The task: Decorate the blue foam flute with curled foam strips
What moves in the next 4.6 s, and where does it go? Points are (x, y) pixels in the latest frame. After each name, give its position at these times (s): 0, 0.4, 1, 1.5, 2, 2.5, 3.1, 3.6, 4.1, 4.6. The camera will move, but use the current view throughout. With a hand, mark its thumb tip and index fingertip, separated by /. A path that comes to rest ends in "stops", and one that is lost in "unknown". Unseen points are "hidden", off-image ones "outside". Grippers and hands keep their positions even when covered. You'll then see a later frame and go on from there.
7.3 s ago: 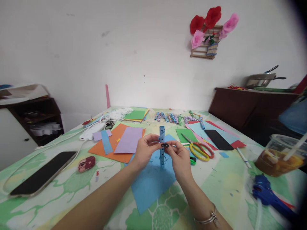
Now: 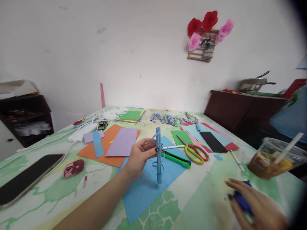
blue foam flute with curled strip: (159, 155) (159, 154) (159, 157) (159, 154) (159, 155) (159, 155) (159, 154) (156, 150) (157, 153) (167, 150)
left hand: (160, 148)/(156, 142) (161, 151)/(157, 144) (160, 151)/(157, 144) (159, 153)/(154, 145) (160, 152)/(155, 144) (160, 152)/(155, 144) (160, 152)/(154, 143) (157, 149)/(151, 140) (159, 150)/(154, 140) (162, 155)/(161, 153)
right hand: (227, 197)/(225, 186) (164, 156)/(165, 153) (167, 154)/(165, 154) (164, 156)/(162, 155) (167, 153)/(165, 153) (164, 156)/(162, 155) (163, 157)/(161, 155) (165, 153)/(161, 151) (155, 159)/(158, 152) (165, 155)/(168, 149)

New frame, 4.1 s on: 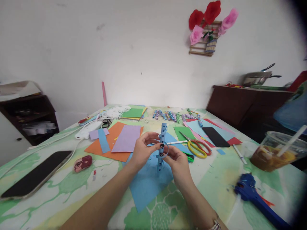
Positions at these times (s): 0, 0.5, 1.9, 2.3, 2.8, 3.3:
blue foam flute with curled strip: (162, 148) (171, 145) (165, 137) stops
left hand: (163, 145)/(159, 136) (167, 150)/(166, 148) (165, 149)/(161, 143) (165, 147)/(161, 142) (164, 146)/(162, 143) (165, 148)/(165, 145)
right hand: (160, 154)/(163, 148) (170, 149)/(172, 144) (166, 152)/(168, 147) (167, 152)/(168, 149) unknown

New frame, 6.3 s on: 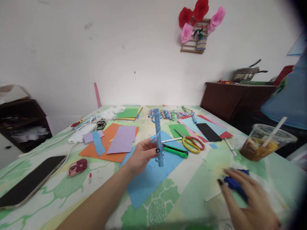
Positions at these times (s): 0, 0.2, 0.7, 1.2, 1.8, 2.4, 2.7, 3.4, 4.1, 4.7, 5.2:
blue foam flute with curled strip: (158, 137) (159, 138) (162, 139) (163, 140) (162, 140) (161, 139) (163, 143) (165, 146) (160, 138) (175, 134) (178, 134)
left hand: (160, 151)/(161, 145) (162, 152)/(162, 146) (165, 154)/(163, 149) (165, 155)/(163, 150) (165, 155)/(162, 147) (162, 151)/(162, 147) (163, 154)/(164, 151) (165, 157)/(166, 154) (162, 150)/(158, 144) (169, 158)/(168, 153) (167, 158)/(168, 155)

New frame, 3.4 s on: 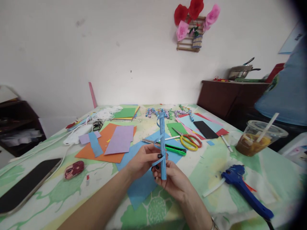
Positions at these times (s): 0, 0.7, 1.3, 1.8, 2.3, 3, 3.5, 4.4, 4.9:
blue foam flute with curled strip: (163, 145) (157, 137) (172, 132) (175, 133) (179, 134) (181, 136) (159, 132) (147, 136) (147, 142)
dark blue hot glue gun: (236, 180) (236, 180) (236, 180) (236, 180) (236, 180) (236, 180) (236, 180) (238, 177) (221, 195)
left hand: (163, 156)/(164, 153) (160, 149)/(156, 143) (167, 157)/(166, 152) (166, 156)/(166, 154) (167, 159)/(166, 152) (170, 161)/(168, 153) (169, 157)/(166, 153) (168, 159)/(168, 153) (171, 164)/(171, 156)
right hand: (155, 171)/(155, 166) (161, 162)/(159, 158) (167, 158)/(167, 151) (168, 158)/(169, 152) (170, 158)/(173, 155) (170, 157)/(173, 156) (167, 162)/(168, 160) (237, 184)/(242, 183) (219, 213)/(203, 195)

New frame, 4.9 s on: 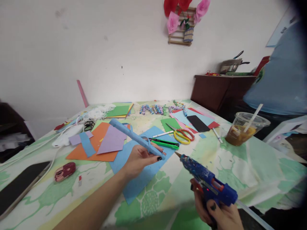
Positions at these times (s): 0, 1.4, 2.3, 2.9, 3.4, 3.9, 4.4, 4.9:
blue foam flute with curled strip: (137, 139) (142, 139) (143, 138) (143, 138) (144, 138) (144, 138) (143, 138) (141, 141)
dark blue hot glue gun: (207, 183) (194, 187) (193, 187) (190, 187) (198, 189) (205, 191) (236, 165) (228, 163)
right hand: (206, 199)/(193, 185) (188, 201)/(183, 186) (187, 198)/(182, 188) (186, 200)/(181, 194) unknown

